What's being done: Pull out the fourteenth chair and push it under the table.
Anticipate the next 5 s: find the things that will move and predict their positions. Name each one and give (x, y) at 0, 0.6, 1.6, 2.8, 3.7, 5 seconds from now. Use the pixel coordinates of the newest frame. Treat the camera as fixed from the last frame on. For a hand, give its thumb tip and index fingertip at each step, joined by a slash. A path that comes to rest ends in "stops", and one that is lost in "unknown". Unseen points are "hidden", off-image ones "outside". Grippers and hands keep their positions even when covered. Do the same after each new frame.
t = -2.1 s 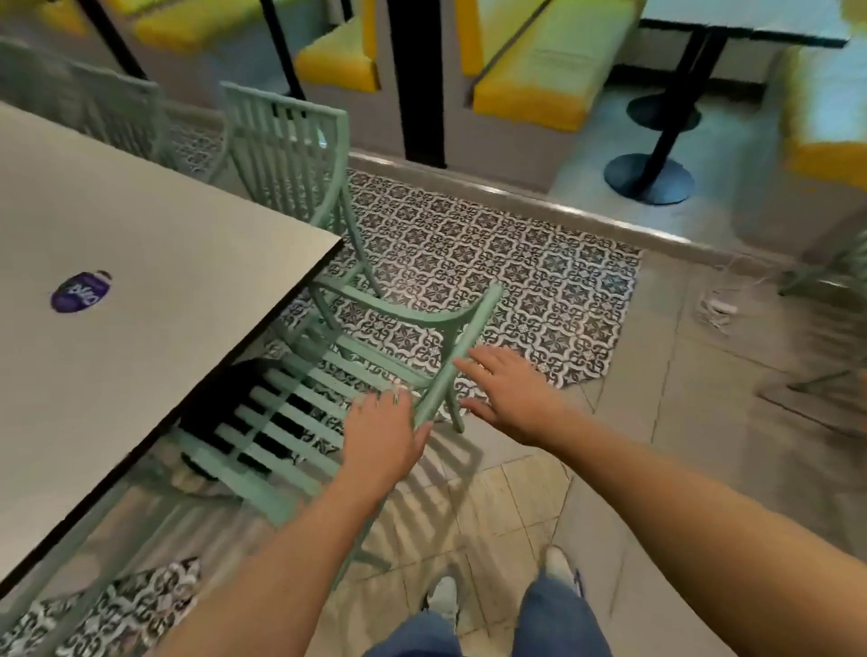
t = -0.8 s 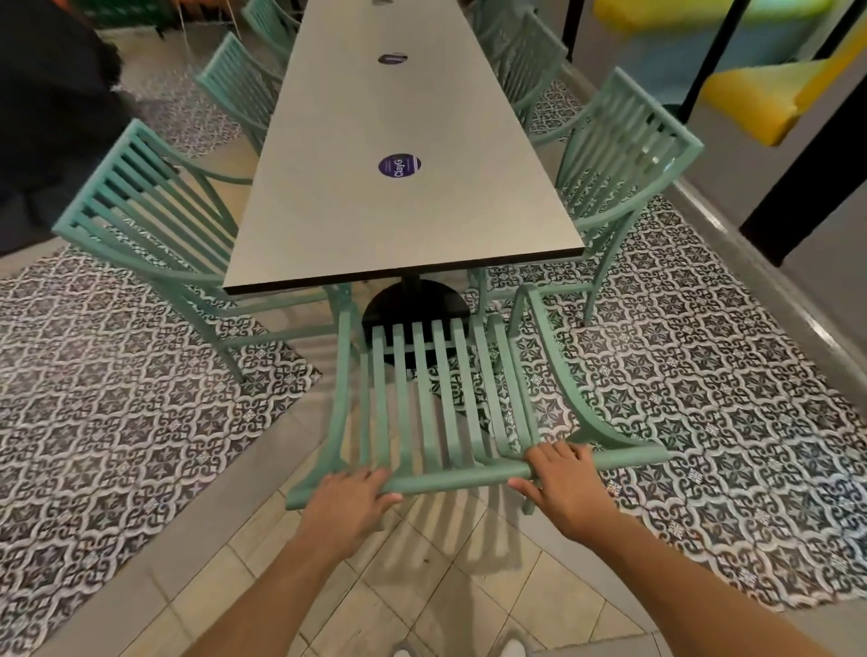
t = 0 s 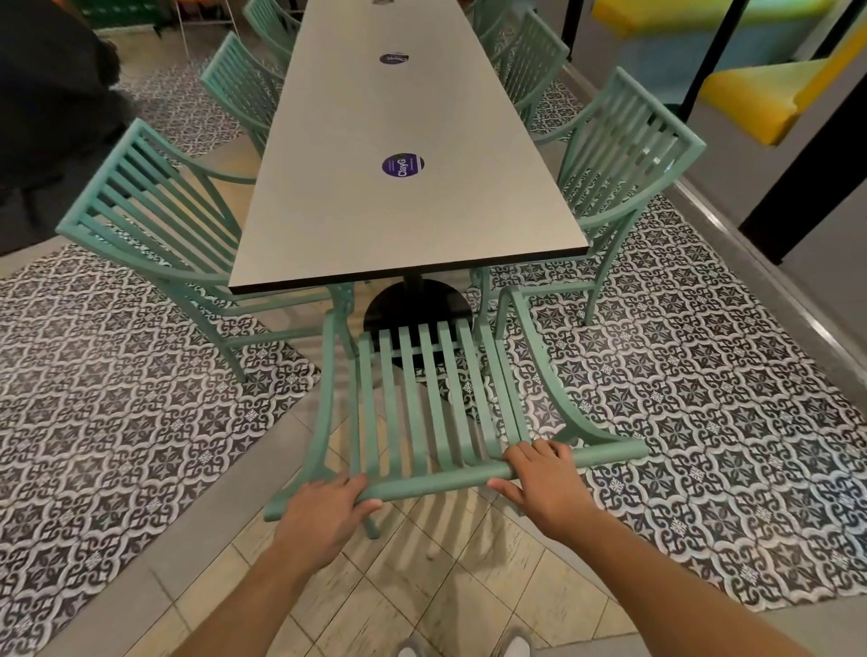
mint green slatted armchair: (427, 423) (421, 422) (419, 431) (411, 389) (406, 398) (409, 402)
left hand: (379, 496)/(367, 486) (371, 494)/(358, 487) (302, 493)/(309, 495) (295, 440)/(299, 446) (294, 456)/(295, 461) (298, 462)/(295, 465)
right hand: (489, 470)/(504, 466) (480, 471)/(496, 466) (597, 446)/(625, 463) (568, 403)/(580, 412) (573, 415)/(591, 426) (577, 419)/(591, 430)

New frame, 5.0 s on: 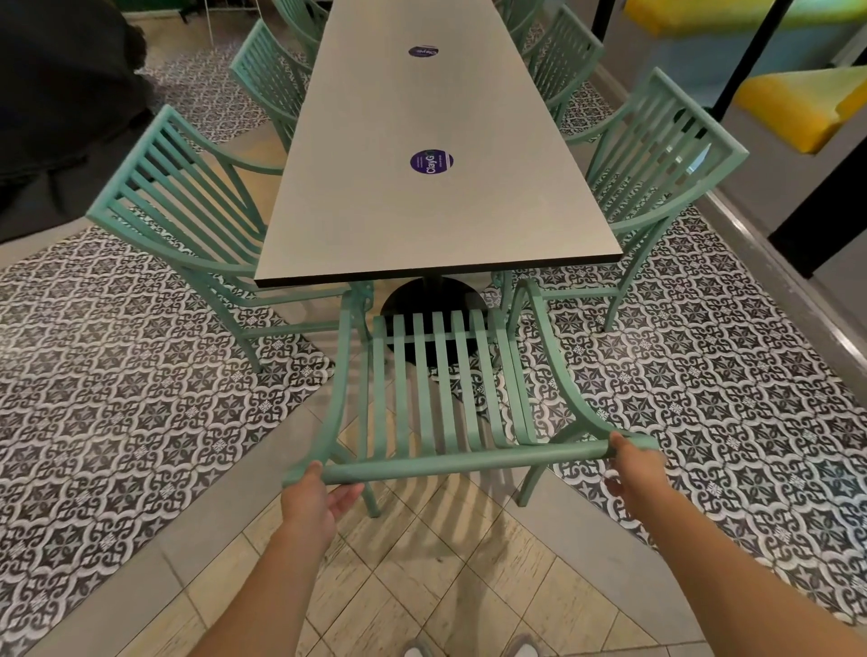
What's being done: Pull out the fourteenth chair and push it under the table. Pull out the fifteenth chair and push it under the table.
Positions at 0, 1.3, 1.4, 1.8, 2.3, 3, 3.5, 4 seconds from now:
mint green slatted armchair: (440, 409) (122, 93) stops
mint green slatted armchair: (207, 233) (207, 233) (207, 233) (207, 233) (207, 233) (207, 233) (224, 201) (222, 191)
left hand: (326, 464)/(322, 466) (135, 419)/(139, 399) (83, 402)/(90, 380) (23, 297)/(21, 277) (7, 171)/(28, 156) (126, 129)/(145, 128) (160, 151)/(176, 157) (139, 124)/(169, 138)
right hand: (612, 435)/(624, 446) (255, 390)/(272, 359) (197, 383)/(213, 348) (97, 283)/(118, 265) (87, 186)/(107, 179) (139, 144)/(163, 149) (140, 152)/(156, 166) (99, 134)/(143, 175)

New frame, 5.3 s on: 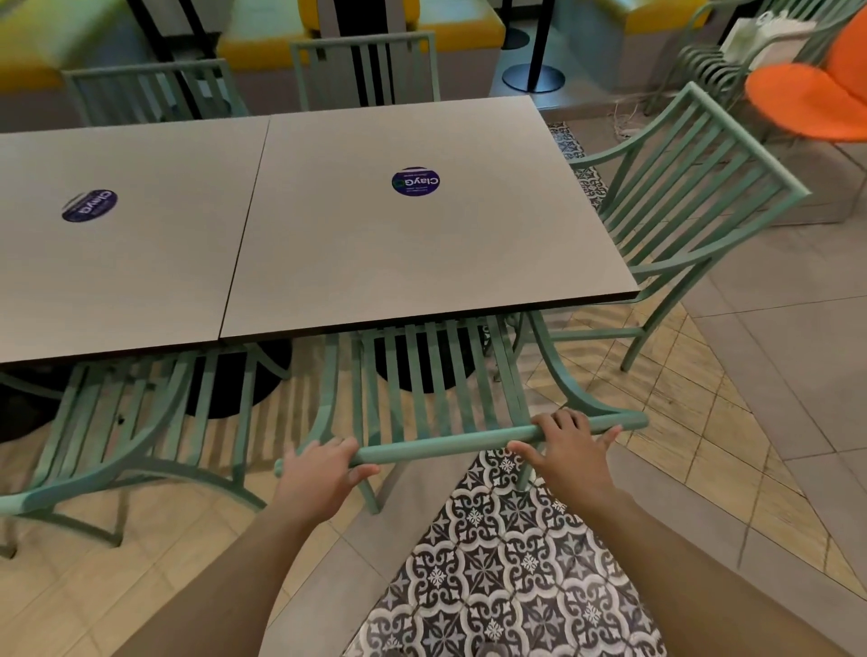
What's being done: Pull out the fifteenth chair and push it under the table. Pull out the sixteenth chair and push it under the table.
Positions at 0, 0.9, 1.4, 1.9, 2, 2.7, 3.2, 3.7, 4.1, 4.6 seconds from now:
mint green slatted armchair: (436, 400) (439, 400) (437, 400) (435, 400) (436, 401) (819, 76) stops
left hand: (378, 460)/(357, 463) (386, 461)/(366, 459) (383, 461)/(364, 456) (383, 462)/(363, 461) (384, 460)/(363, 460) (699, 362)/(678, 327) (845, 254)/(818, 237) outside/(860, 140) (819, 113)/(783, 109) (748, 105)/(714, 114)
right hand: (511, 439)/(527, 425) (520, 433)/(538, 423) (514, 433)/(534, 424) (517, 434)/(534, 425) (518, 434)/(535, 425) (829, 393)/(847, 356) outside outside (862, 95)/(849, 73) (757, 87)/(729, 76)

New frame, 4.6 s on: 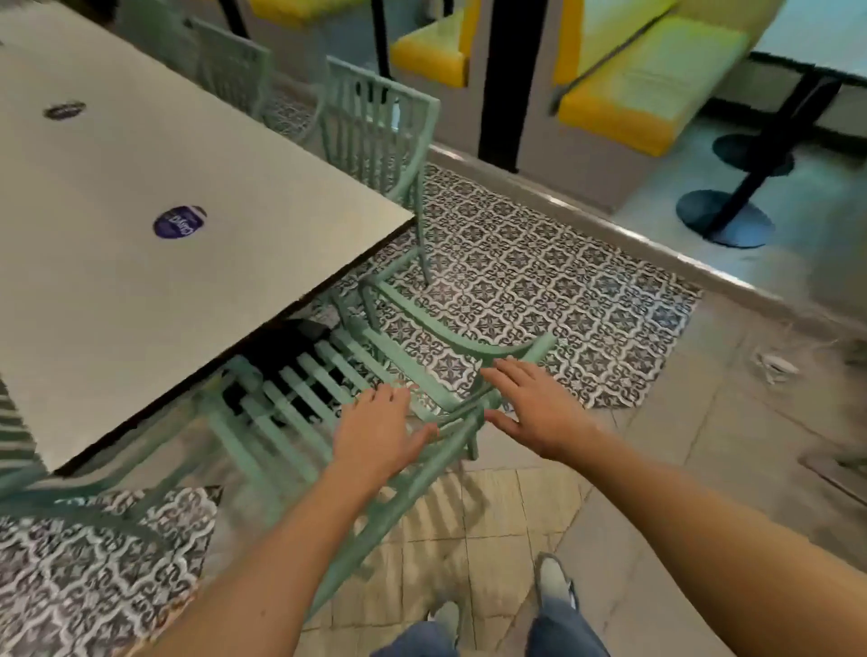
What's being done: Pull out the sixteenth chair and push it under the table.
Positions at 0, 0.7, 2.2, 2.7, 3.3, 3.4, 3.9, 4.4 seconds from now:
mint green slatted armchair: (359, 420) (379, 428) (409, 438) (412, 439) (413, 440) (413, 439) (413, 443) (410, 447)
left hand: (436, 420)/(406, 391) (404, 507)/(378, 516) (459, 515)/(415, 516) (463, 517)/(422, 521) (464, 519)/(425, 522) (463, 520)/(424, 522) (465, 519)/(427, 523) (463, 526)/(425, 526)
right hand: (482, 409)/(480, 360) (494, 406)/(488, 394) (541, 402)/(511, 397) (547, 405)/(513, 399) (554, 403)/(514, 398) (555, 403)/(515, 398) (546, 405)/(514, 397) (542, 412)/(513, 400)

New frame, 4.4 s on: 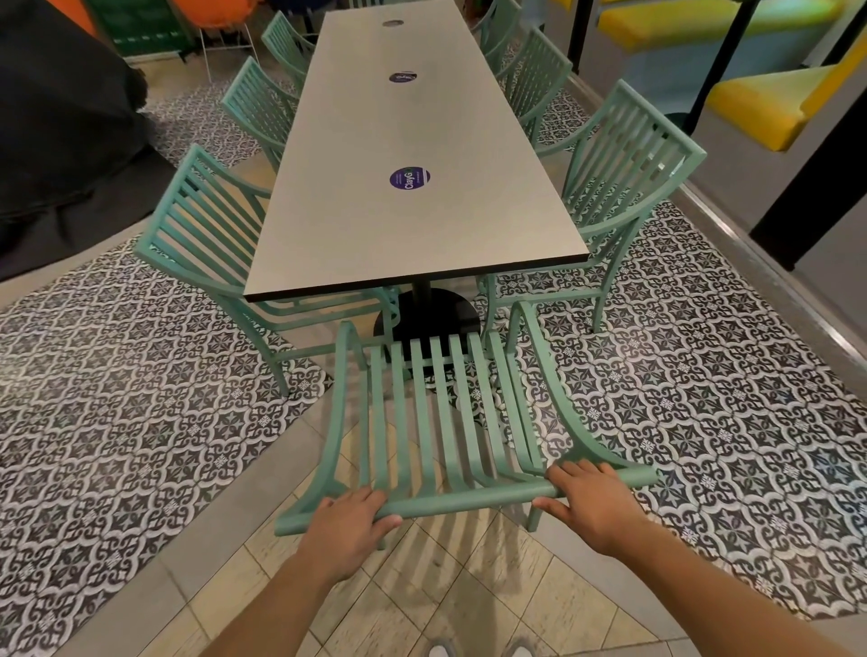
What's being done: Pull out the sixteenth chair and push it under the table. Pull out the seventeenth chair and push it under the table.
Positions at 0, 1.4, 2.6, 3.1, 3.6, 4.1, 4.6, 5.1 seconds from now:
mint green slatted armchair: (440, 439) outside stops
mint green slatted armchair: (607, 195) (607, 195) (607, 195) (607, 195) (607, 195) (594, 174) (598, 181) (585, 191)
left hand: (395, 510)/(388, 494) (638, 371)/(622, 355) (758, 105)/(742, 105) (679, 106)/(656, 111) (664, 98)/(636, 121) (669, 120)/(662, 143) (682, 118)/(673, 149) (680, 123)/(668, 156)
right hand: (539, 491)/(540, 469) (750, 383)/(750, 356) (811, 99)/(802, 85) (697, 83)/(677, 78) (650, 94)/(624, 99) (659, 79)/(628, 108) (664, 84)/(634, 117) (650, 106)/(631, 123)

